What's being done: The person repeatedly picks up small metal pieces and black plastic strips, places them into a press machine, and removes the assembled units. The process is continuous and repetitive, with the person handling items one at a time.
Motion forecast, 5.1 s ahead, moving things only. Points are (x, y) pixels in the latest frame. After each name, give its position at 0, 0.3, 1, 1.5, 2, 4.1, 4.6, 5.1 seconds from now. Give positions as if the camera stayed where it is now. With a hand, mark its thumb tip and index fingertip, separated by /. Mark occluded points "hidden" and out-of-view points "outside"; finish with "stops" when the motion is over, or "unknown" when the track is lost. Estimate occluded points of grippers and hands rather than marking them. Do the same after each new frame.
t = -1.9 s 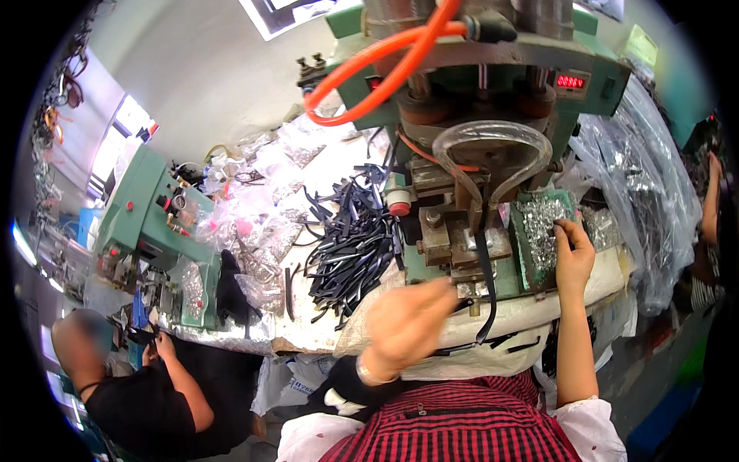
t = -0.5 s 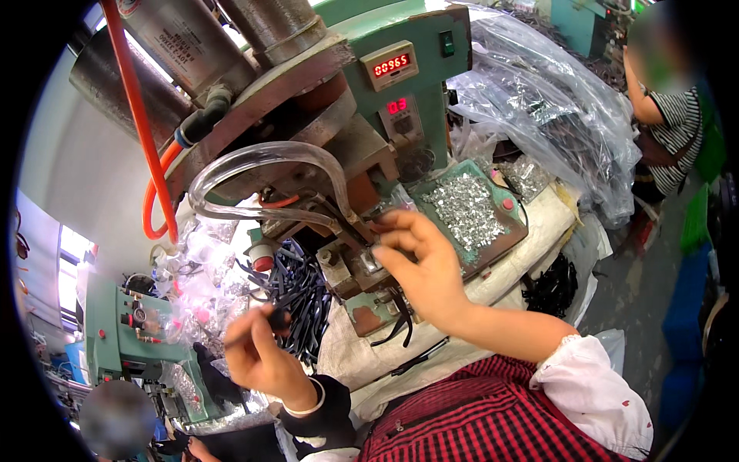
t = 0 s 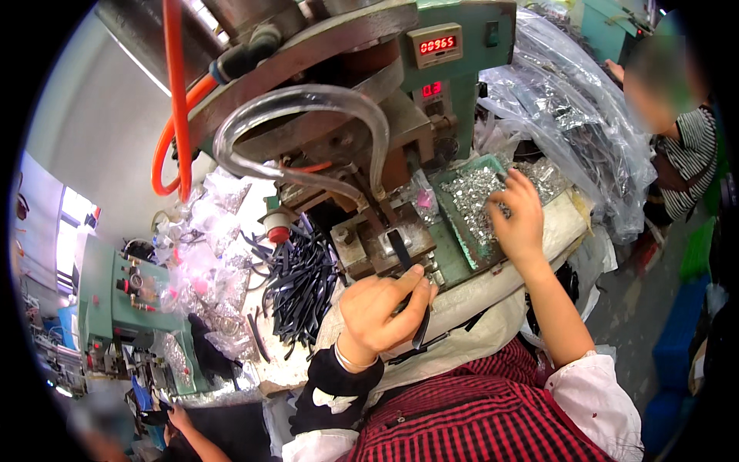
black plastic strip: hidden hidden hidden hidden hidden (258, 288) (425, 292) (429, 279)
left hand: (429, 285)/(428, 284) (435, 288)/(432, 283) (311, 271)/(307, 269) (310, 272)/(305, 263) (407, 314)/(404, 305) (256, 277)/(281, 273) (424, 270)/(423, 262) (408, 290)/(406, 277)
right hand: (492, 203)/(495, 198) (499, 196)/(499, 189) (496, 207)/(494, 199) (409, 223)/(410, 203) (417, 245)/(410, 204) (403, 249)/(407, 206) (489, 216)/(495, 205) (501, 192)/(499, 183)

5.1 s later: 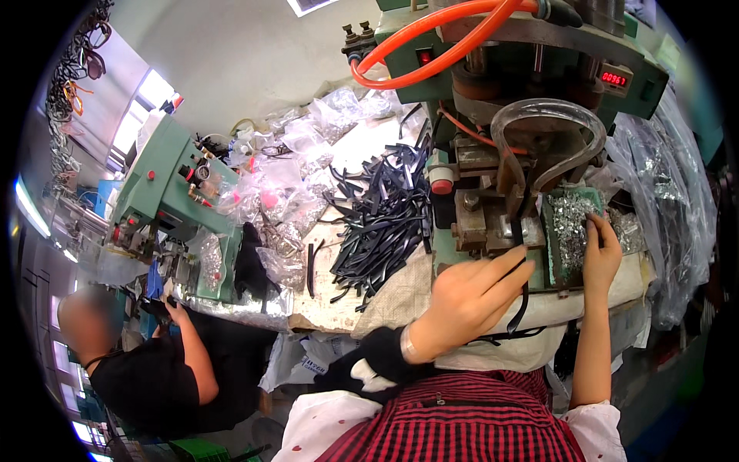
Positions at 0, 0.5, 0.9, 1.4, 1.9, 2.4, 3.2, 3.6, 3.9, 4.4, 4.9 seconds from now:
black plastic strip: hidden hidden (351, 202) (403, 260) (516, 283) (517, 281) (517, 281) (525, 293) hidden hidden hidden
black plastic strip: hidden hidden hidden hidden hidden hidden hidden (398, 239) (471, 277) (471, 268) (509, 279)
small silver metal piece: hidden (572, 219) (574, 239) (505, 221) hidden hidden hidden hidden hidden hidden hidden
small silver metal piece: hidden hidden hidden hidden hidden (596, 233) (565, 228) (507, 216) hidden hidden hidden
left hand: (505, 278)/(511, 265) (339, 214)/(327, 222) (351, 204)/(349, 198) (425, 246)/(422, 238) (524, 284)/(530, 277) (377, 281)/(379, 274) (400, 204)/(398, 201) (412, 242)/(411, 227) (476, 277)/(476, 270) (488, 267)/(485, 255) (521, 296)/(528, 284)
right hand: (592, 226)/(592, 217) (578, 225)/(577, 216) (576, 254)/(580, 237) (517, 219)/(532, 188) (569, 240)/(580, 229) (603, 241)/(594, 235) (569, 238)/(569, 226) (512, 220)/(533, 184) (510, 229)/(530, 186) (537, 228)/(536, 183) (578, 270)/(589, 258)

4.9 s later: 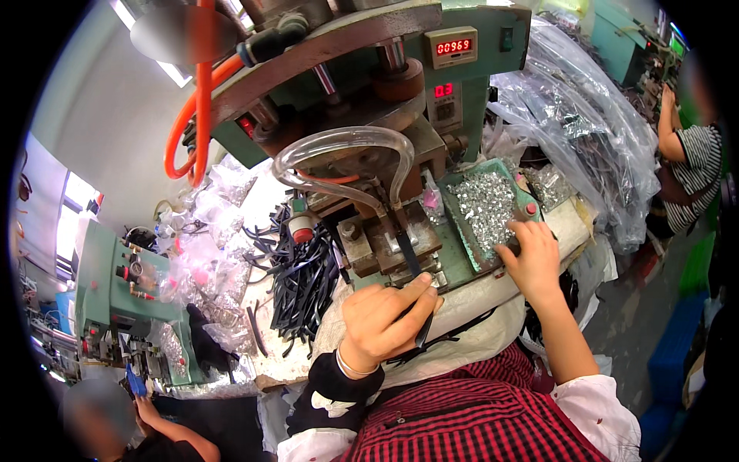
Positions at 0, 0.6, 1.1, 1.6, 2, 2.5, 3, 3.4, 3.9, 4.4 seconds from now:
black plastic strip: hidden hidden hidden (271, 246) (270, 245) (275, 239) (343, 314) (424, 285) stops
small silver metal piece: hidden hidden (490, 211) (397, 222) (395, 228) (384, 233) hidden hidden hidden hidden
left hand: (435, 300)/(434, 289) (298, 261)/(300, 256) (292, 269)/(288, 267) (291, 234)/(288, 229) (293, 227)/(292, 226) (294, 226)/(292, 227) (375, 276)/(366, 273) (431, 276)/(429, 272) (300, 310)/(295, 301) (306, 282)/(301, 280)
right hand: (505, 245)/(511, 229) (485, 208)/(490, 205) (494, 214)/(495, 208) (410, 228)/(406, 212) (399, 229)/(410, 197) (393, 231)/(402, 207) (420, 251)/(422, 200) (506, 237)/(513, 218) (494, 209)/(498, 205) (515, 223)/(513, 216)

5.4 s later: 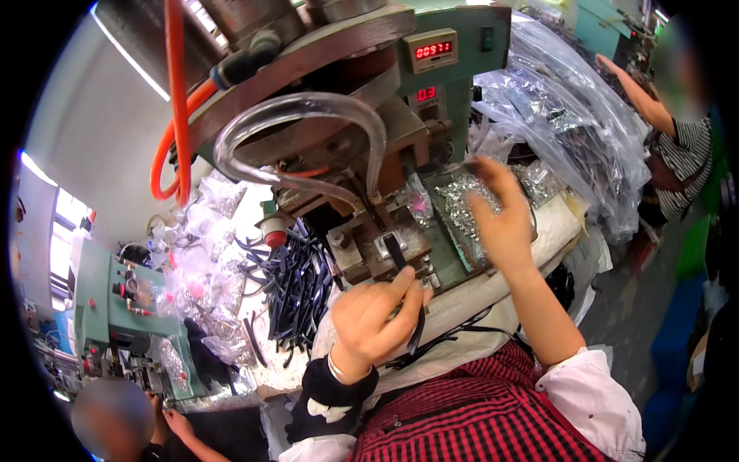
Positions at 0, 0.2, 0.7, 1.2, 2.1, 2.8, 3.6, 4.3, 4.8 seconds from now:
black plastic strip: hidden hidden hidden hidden (374, 306) (419, 291) (419, 291) hidden hidden
black plastic strip: hidden hidden hidden hidden hidden hidden hidden (265, 305) (412, 290)
left hand: (422, 289)/(417, 287) (422, 284)/(420, 283) (331, 337)/(326, 331) (317, 292)/(311, 292) (388, 296)/(375, 292) (370, 318)/(365, 317) (299, 313)/(296, 311) (265, 294)/(273, 285) (420, 281)/(418, 282)
right hand: (470, 200)/(475, 164) (503, 224)/(508, 202) (481, 207)/(483, 202) (506, 217)/(506, 211) (408, 258)/(407, 202) (491, 230)/(492, 227) (475, 229)/(472, 219) (400, 250)/(399, 208) (507, 211)/(506, 194)

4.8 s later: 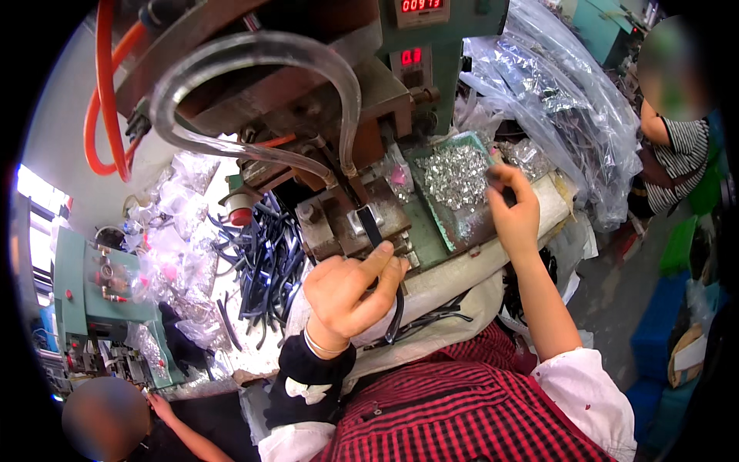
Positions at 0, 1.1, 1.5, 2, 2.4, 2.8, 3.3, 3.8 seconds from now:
black plastic strip: hidden hidden (255, 264) (391, 274) stops
small silver metal piece: hidden (480, 200) (369, 197) hidden hidden hidden hidden hidden
small silver metal piece: hidden hidden hidden hidden hidden hidden (463, 200) (357, 208)
left hand: (399, 261)/(396, 262) (280, 275)/(274, 276) (268, 261)/(267, 259) (403, 278)/(399, 273) (406, 274)/(401, 267) (242, 297)/(236, 291) (238, 257)/(235, 247) (216, 270)/(234, 260)
right hand: (493, 189)/(493, 170) (484, 208)/(482, 196) (374, 202)/(382, 170) (433, 188)/(438, 142) (478, 215)/(484, 207) (478, 196)/(480, 191) (469, 208)/(468, 196) (364, 209)/(370, 175)

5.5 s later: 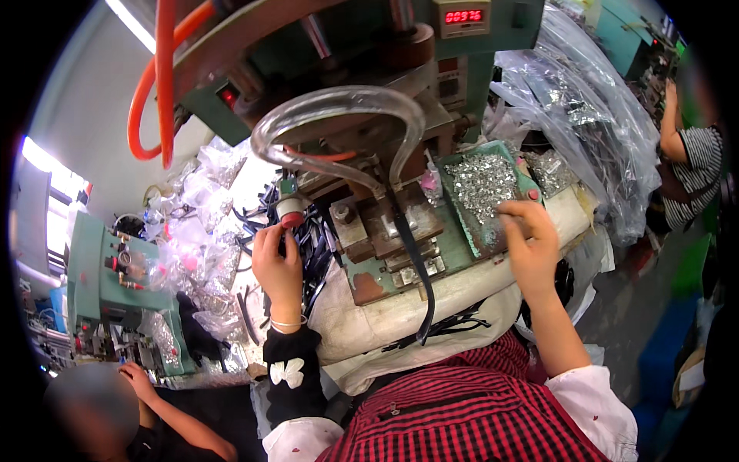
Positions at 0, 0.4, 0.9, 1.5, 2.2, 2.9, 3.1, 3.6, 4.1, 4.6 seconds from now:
black plastic strip: hidden (297, 260) (422, 274) (424, 273) (424, 273) hidden hidden hidden hidden hidden
black plastic strip: hidden hidden hidden hidden hidden (394, 285) (420, 273) (425, 269) (422, 275) (422, 275)
small silver metal piece: (500, 214) (395, 206) hidden hidden hidden hidden hidden hidden hidden hidden
left hand: (288, 233)/(285, 227) (299, 263)/(299, 251) (434, 278)/(435, 273) (377, 314)/(380, 304) (285, 240)/(280, 238) (407, 296)/(407, 280) (434, 284)/(438, 272) (411, 308)/(418, 296) (280, 249)/(269, 257) (264, 295)/(260, 302)
right hand: (498, 218)/(496, 209) (401, 209)/(410, 173) (502, 183)/(507, 156) (495, 221)/(499, 219) (480, 214)/(479, 199) (419, 233)/(422, 182) (492, 180)/(497, 154) (486, 201)/(493, 195) (491, 189)/(495, 186) (488, 204)/(486, 193)

